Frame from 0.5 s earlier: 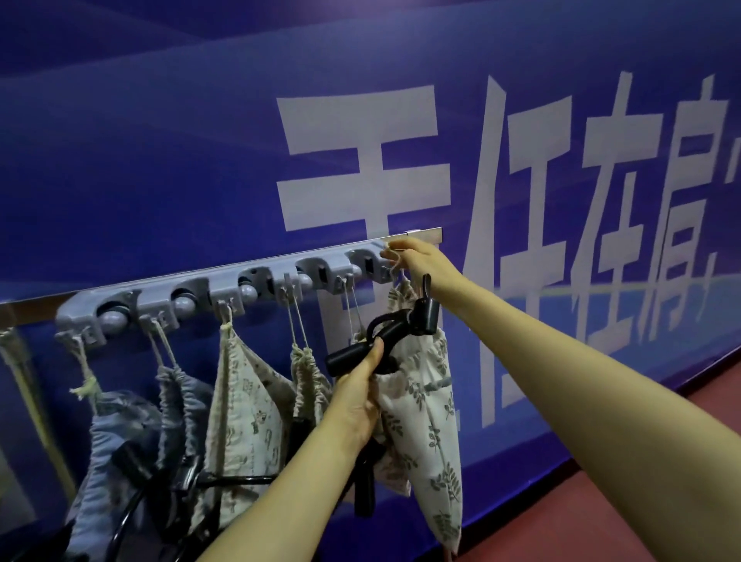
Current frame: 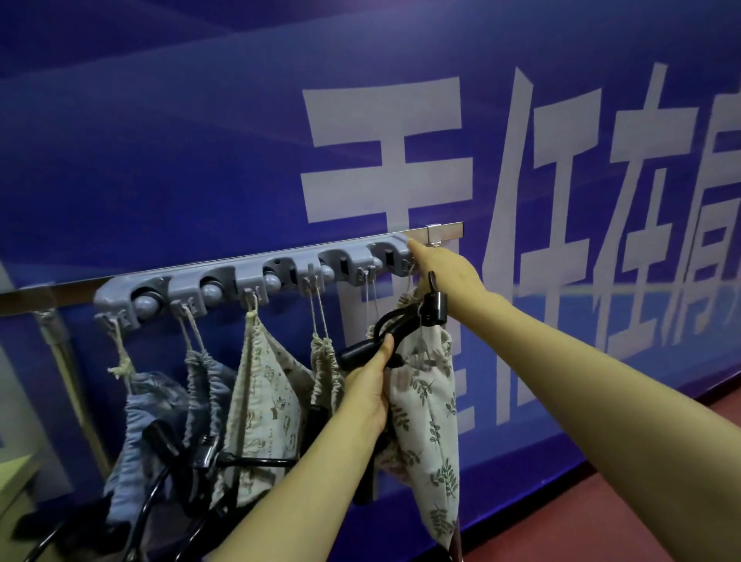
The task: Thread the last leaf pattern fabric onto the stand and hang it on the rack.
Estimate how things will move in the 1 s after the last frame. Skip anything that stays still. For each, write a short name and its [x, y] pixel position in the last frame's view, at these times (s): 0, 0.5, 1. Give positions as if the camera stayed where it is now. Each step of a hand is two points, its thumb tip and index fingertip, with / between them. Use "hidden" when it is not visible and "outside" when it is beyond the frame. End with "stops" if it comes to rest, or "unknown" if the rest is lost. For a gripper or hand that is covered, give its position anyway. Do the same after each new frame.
leaf pattern fabric drawstring bag: [425, 419] [420, 440] [415, 480]
black flexible clamp stand: [397, 328] [413, 349] [414, 439]
left hand: [400, 338]/[405, 351] [407, 352]/[397, 354] [382, 449]/[387, 444]
right hand: [426, 276]/[403, 226] [434, 322]/[424, 285] [426, 386]/[416, 346]

